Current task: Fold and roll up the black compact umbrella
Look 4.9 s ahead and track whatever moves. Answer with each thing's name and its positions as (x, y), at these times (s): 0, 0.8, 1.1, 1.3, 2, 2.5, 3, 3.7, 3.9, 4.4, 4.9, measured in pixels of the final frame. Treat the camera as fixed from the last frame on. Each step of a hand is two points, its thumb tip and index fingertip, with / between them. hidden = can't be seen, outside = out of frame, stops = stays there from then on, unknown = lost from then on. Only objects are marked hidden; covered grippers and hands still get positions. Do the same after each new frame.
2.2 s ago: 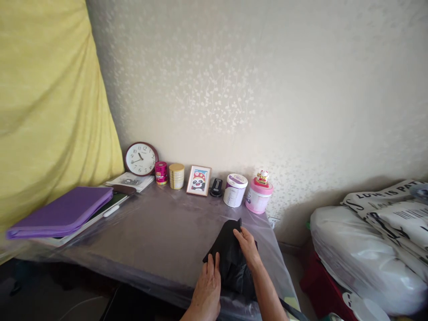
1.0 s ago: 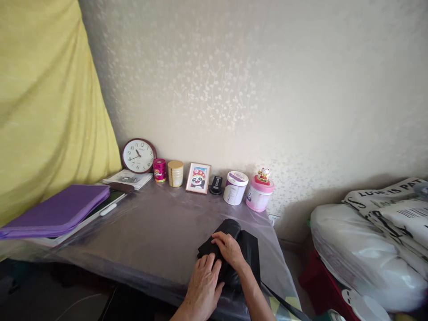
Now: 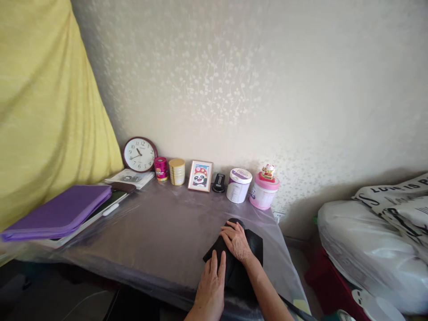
left hand: (212, 286)/(223, 254) (213, 290)/(223, 253) (214, 289)/(223, 254) (215, 291)/(223, 253) (215, 296)/(219, 260) (214, 292)/(214, 256) (223, 275)/(227, 260) (223, 274)/(224, 253) (223, 275)/(224, 252) (221, 274)/(222, 250) (223, 277)/(221, 249)
right hand: (223, 233)/(218, 236) (262, 237)/(260, 235) (261, 252)/(259, 253) (258, 253)/(257, 254) (227, 229)/(228, 224) (224, 232)/(221, 229) (218, 244)/(212, 241) (224, 229)/(219, 230) (226, 220)/(222, 224) (233, 233)/(228, 228) (263, 252)/(259, 252)

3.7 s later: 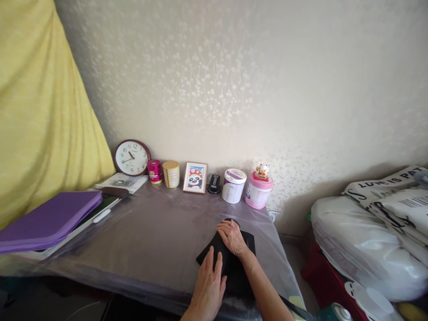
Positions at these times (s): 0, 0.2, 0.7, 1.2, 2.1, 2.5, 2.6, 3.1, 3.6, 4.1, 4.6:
left hand: (220, 275)/(221, 254) (220, 277)/(221, 254) (217, 275)/(218, 251) (219, 279)/(217, 251) (209, 292)/(215, 252) (211, 292)/(214, 255) (211, 292)/(214, 258) (210, 290)/(216, 260) (210, 289)/(215, 263) (208, 290)/(214, 271) (212, 285)/(207, 251)
right hand: (220, 230)/(215, 231) (222, 221)/(218, 225) (229, 234)/(223, 229) (258, 251)/(255, 251) (239, 233)/(237, 232) (226, 229)/(228, 224) (224, 229)/(227, 224) (232, 236)/(227, 229) (226, 227)/(223, 220) (214, 229)/(213, 227) (212, 230)/(210, 232)

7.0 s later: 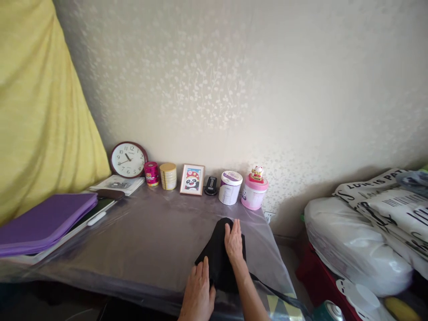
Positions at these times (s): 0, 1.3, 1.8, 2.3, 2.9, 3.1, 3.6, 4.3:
black compact umbrella: (220, 254) (219, 261) (221, 258) (224, 265) (236, 265) (238, 264) (231, 250) (227, 241)
right hand: (225, 226)/(232, 220) (220, 240)/(231, 234) (225, 241)/(234, 236) (233, 244)/(234, 238) (245, 247)/(248, 234) (249, 246)/(241, 235) (240, 236)/(247, 226) (232, 227)/(240, 220)

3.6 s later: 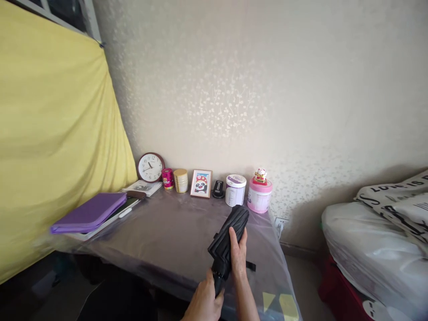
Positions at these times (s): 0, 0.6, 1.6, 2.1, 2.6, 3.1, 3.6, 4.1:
black compact umbrella: (227, 243) (224, 237) (223, 245) (225, 247) (224, 245) (223, 237) (217, 231) (217, 237)
right hand: (233, 229)/(244, 224) (228, 222)/(239, 218) (228, 227)/(229, 227) (228, 228)/(232, 229) (226, 230)/(229, 229) (223, 223)/(227, 223) (221, 224)/(230, 221) (222, 234)/(221, 232)

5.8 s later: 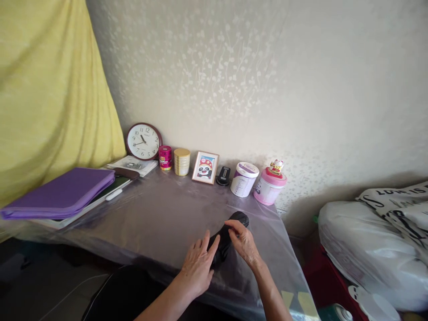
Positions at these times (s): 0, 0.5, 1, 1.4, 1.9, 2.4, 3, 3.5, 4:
black compact umbrella: (225, 239) (225, 237) (226, 238) (221, 234) (220, 230) (217, 230) (242, 235) (250, 245) (235, 227)
left hand: (207, 270)/(219, 236) (203, 268)/(217, 237) (204, 265)/(213, 235) (199, 251)/(199, 231) (190, 247)/(204, 225) (190, 245)/(196, 220) (217, 249)/(218, 236) (219, 266)/(206, 282) (223, 253)/(216, 265)
right hand: (232, 231)/(225, 224) (236, 237)/(231, 237) (260, 256)/(255, 255) (261, 257)/(255, 256) (262, 261)/(255, 259) stops

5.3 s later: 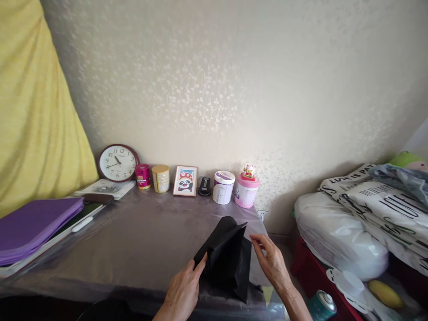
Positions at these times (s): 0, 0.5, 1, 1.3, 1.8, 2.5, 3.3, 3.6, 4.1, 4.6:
left hand: (190, 278)/(206, 254) (192, 280)/(199, 252) (194, 292)/(203, 260) (203, 282)/(206, 257) (203, 284)/(217, 254) (200, 296)/(212, 253) (202, 289)/(208, 252) (200, 294)/(206, 254) (206, 292)/(206, 261) (204, 269)/(206, 259)
right hand: (254, 242)/(249, 239) (238, 233)/(231, 231) (212, 227)/(208, 229) (210, 229)/(207, 230) (212, 238)/(207, 237) unknown

